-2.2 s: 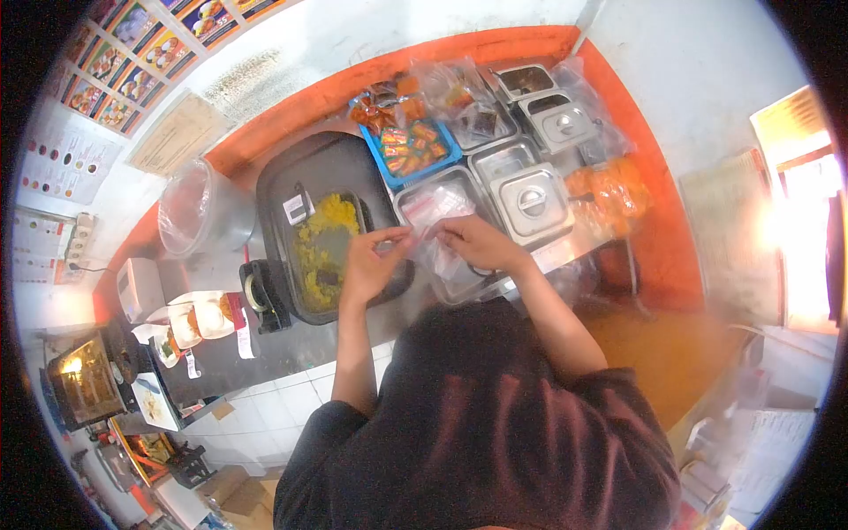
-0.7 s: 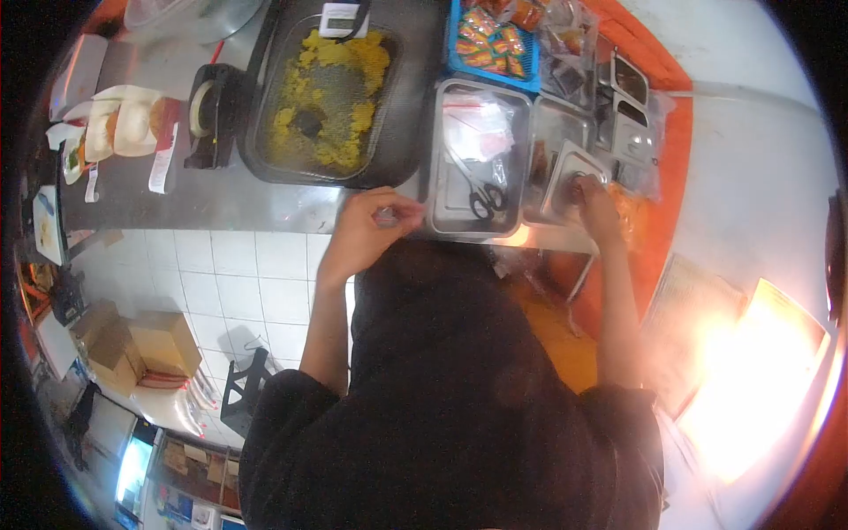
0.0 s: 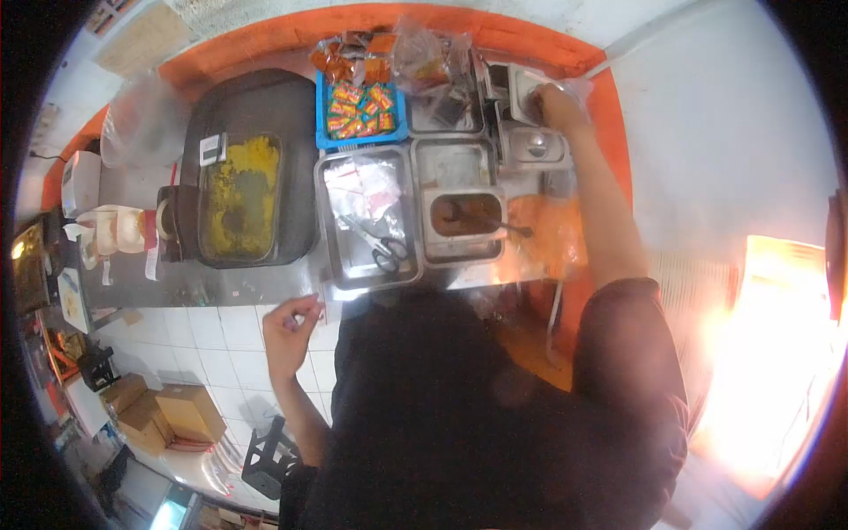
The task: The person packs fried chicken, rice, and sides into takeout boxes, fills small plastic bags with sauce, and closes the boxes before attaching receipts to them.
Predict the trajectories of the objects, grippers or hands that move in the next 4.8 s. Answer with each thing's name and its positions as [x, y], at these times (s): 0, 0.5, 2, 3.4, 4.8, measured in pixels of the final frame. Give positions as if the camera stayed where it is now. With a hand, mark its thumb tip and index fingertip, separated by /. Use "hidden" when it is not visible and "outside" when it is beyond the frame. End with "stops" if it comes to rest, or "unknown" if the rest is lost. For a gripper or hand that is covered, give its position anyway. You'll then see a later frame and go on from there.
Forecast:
small clear sauce bag: [319, 302] [368, 302] [469, 275] [356, 249] [394, 223]
stainless steel pan lid: [533, 98] [521, 82] stops
left hand: [319, 309]/[317, 301] [370, 300]/[358, 292] [457, 275]/[465, 262] [375, 258]/[371, 224] [411, 238]/[408, 197]
right hand: [543, 102]/[536, 97] [516, 99]/[519, 88] [482, 279]/[488, 271] [501, 232]/[497, 234] [527, 261]/[530, 260]

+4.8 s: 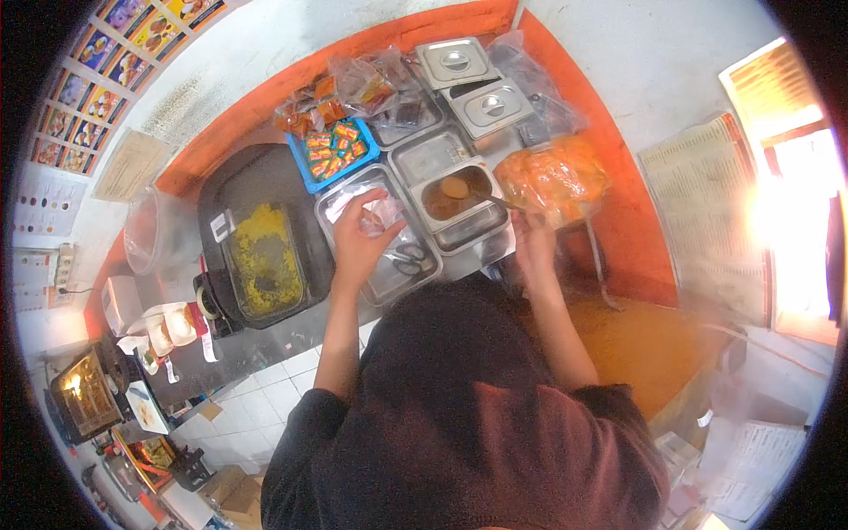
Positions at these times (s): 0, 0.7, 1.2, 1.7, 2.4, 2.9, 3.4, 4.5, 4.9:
small clear sauce bag: [379, 219] [444, 175] [441, 174] [442, 173] [438, 170] [456, 204] [457, 224] [409, 265] hidden
small dark sauce ladle: [485, 196] [505, 172] [504, 171] [497, 186] [501, 180] hidden hidden hidden hidden
left hand: [400, 226]/[381, 192] [469, 192]/[447, 145] [466, 191]/[436, 137] [468, 190]/[440, 136] [462, 187]/[430, 138] [450, 208]/[453, 151] [441, 211]/[429, 175] [382, 260]/[374, 238] [334, 258]/[325, 254]
right hand: [529, 209]/[531, 207] [564, 189]/[566, 185] [563, 185]/[570, 182] [549, 204]/[561, 204] [550, 203]/[554, 202] [478, 215]/[490, 186] [475, 224]/[474, 212] [421, 260]/[425, 255] [390, 273]/[388, 260]

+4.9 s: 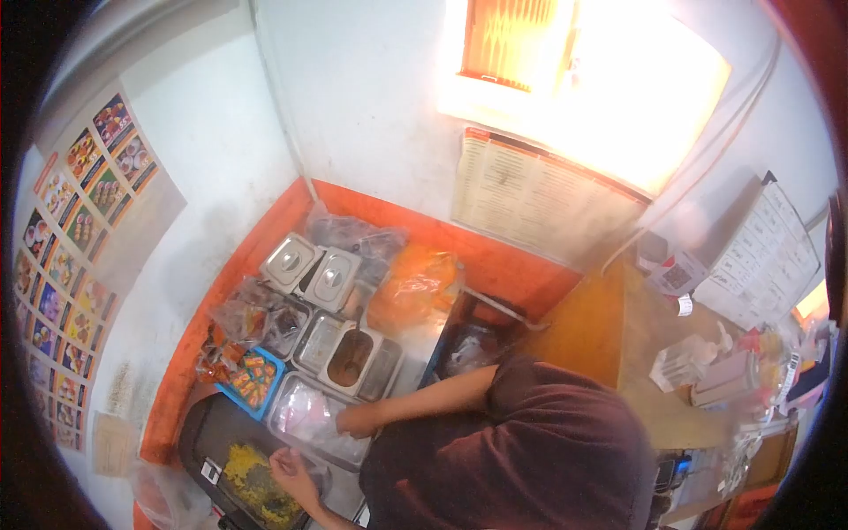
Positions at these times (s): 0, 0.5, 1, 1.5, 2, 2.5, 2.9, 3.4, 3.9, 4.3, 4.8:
small clear sauce bag: hidden [299, 432] [304, 432] [308, 424] [307, 421] [330, 421] [301, 437] [303, 438] [306, 442] [305, 444] [310, 451]
left hand: [295, 453]/[289, 454] [299, 435]/[295, 428] [310, 429]/[302, 423] [312, 423]/[312, 422] [306, 425]/[299, 422] [350, 421]/[329, 404] [315, 434]/[295, 422] [318, 436]/[299, 425] [321, 439]/[304, 426] stops
right hand: [349, 442]/[341, 434] [317, 437]/[318, 433] [307, 430]/[317, 427] [322, 427]/[327, 420] [320, 421]/[328, 414] [335, 411]/[332, 404] [372, 330]/[375, 310] [363, 329]/[368, 320] [364, 336]/[362, 324] [364, 333]/[363, 320] [366, 320]/[371, 316]

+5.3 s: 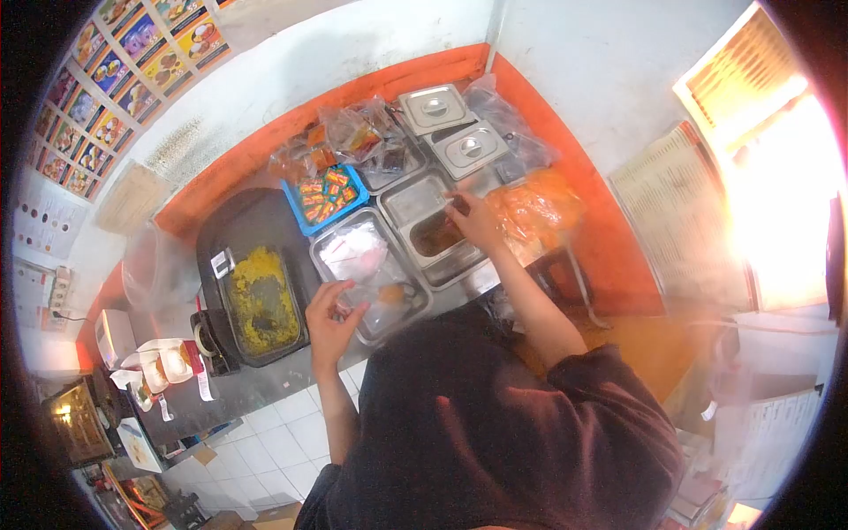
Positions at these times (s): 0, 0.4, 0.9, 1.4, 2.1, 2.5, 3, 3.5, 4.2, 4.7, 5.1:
small clear sauce bag: [347, 306] [350, 298] [349, 293] [362, 253] [420, 207] [422, 203] [426, 197] [427, 200] [403, 217] [447, 243] [437, 246]
small dark sauce ladle: [450, 216] [469, 227] [460, 239] [473, 218] [485, 193] [486, 193] [487, 197] [486, 200] [480, 231] hidden hidden
left hand: [365, 306]/[353, 284] [367, 307]/[354, 279] [367, 302]/[353, 269] [375, 261]/[361, 229] [444, 218]/[422, 174] [446, 217]/[425, 172] [442, 212]/[423, 169] [443, 212]/[423, 171] [407, 222]/[389, 179] [434, 245]/[429, 176] [422, 235]/[402, 186]
right hand: [450, 208]/[451, 196] [481, 225]/[479, 218] [489, 232]/[486, 231] [517, 223]/[515, 222] [548, 196]/[547, 194] [549, 197]/[550, 191] [545, 211]/[550, 208] [537, 210]/[541, 205] [507, 227]/[507, 226] [449, 242]/[449, 215] [457, 237]/[457, 226]

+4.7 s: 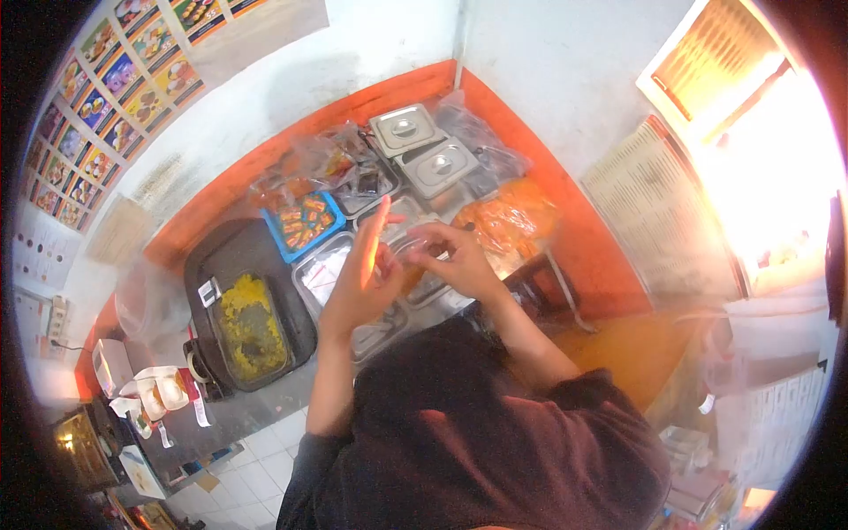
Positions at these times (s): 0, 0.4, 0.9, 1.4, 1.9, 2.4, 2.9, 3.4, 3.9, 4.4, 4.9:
small clear sauce bag: [371, 314] [371, 314] [371, 314] [371, 314] [371, 314] [345, 333] [178, 425] [169, 403] stops
small clear sauce bag: [409, 262] [404, 265] [424, 257] [421, 274] [335, 326] [266, 446] [240, 504] [208, 502] [149, 416] [161, 409] [161, 409]
red pen: hidden hidden hidden hidden hidden hidden hidden hidden hidden [140, 369] [168, 431]
left hand: [397, 265]/[386, 200] [384, 257]/[360, 212] [416, 255]/[414, 224] [425, 267]/[425, 248] [309, 328]/[300, 323] [237, 463]/[229, 460] [223, 524]/[217, 521] [189, 507]/[188, 504] [133, 429]/[129, 420] [150, 426]/[149, 419] [200, 428]/[197, 420]
right hand: [412, 261]/[411, 235] [420, 256]/[419, 245] [440, 256]/[444, 252] [434, 270]/[436, 261] [377, 288]/[375, 281] [336, 332]/[336, 326] [167, 425]/[167, 421] [156, 379]/[159, 374] [199, 348]/[202, 344] [164, 367]/[167, 364] [188, 426]/[188, 422]

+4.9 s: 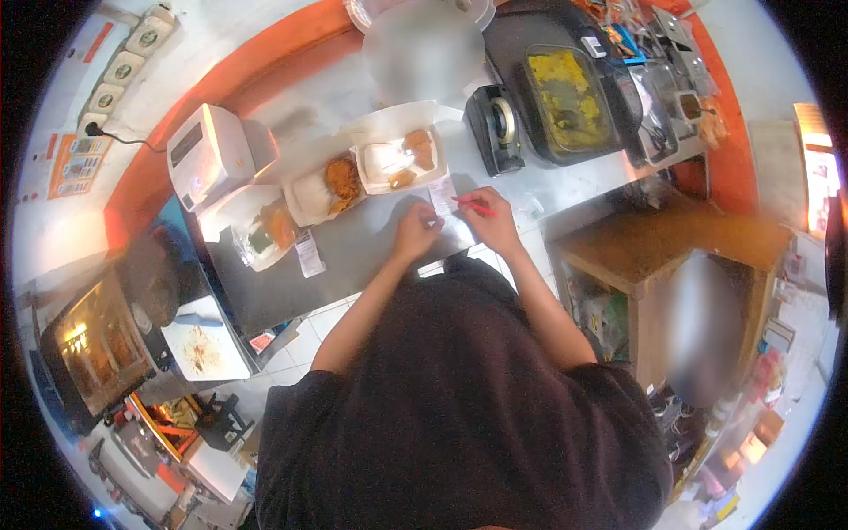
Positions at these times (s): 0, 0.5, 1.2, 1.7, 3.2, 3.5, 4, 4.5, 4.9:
red pen: [473, 205] [463, 214] [448, 207] [454, 213] [466, 209] stops
white takeout box with chicken and rice: [400, 158] [400, 158] [400, 158] [400, 158] [397, 156] [418, 149] [429, 152] [425, 162] [432, 172]
left hand: [441, 222]/[431, 210] [439, 215]/[436, 204] [441, 222]/[430, 205] [442, 226]/[431, 204] [398, 206]/[375, 190] [404, 203]/[387, 186] [415, 183]/[408, 143] [408, 176]/[384, 138] [418, 219]/[388, 162]
right hand: [464, 207]/[465, 201] [458, 214]/[455, 205] [455, 209]/[451, 202] [458, 212]/[454, 207] [436, 128]/[430, 92] [459, 166]/[435, 141] [422, 194]/[434, 153] [449, 162]/[461, 136] [451, 200]/[463, 156]

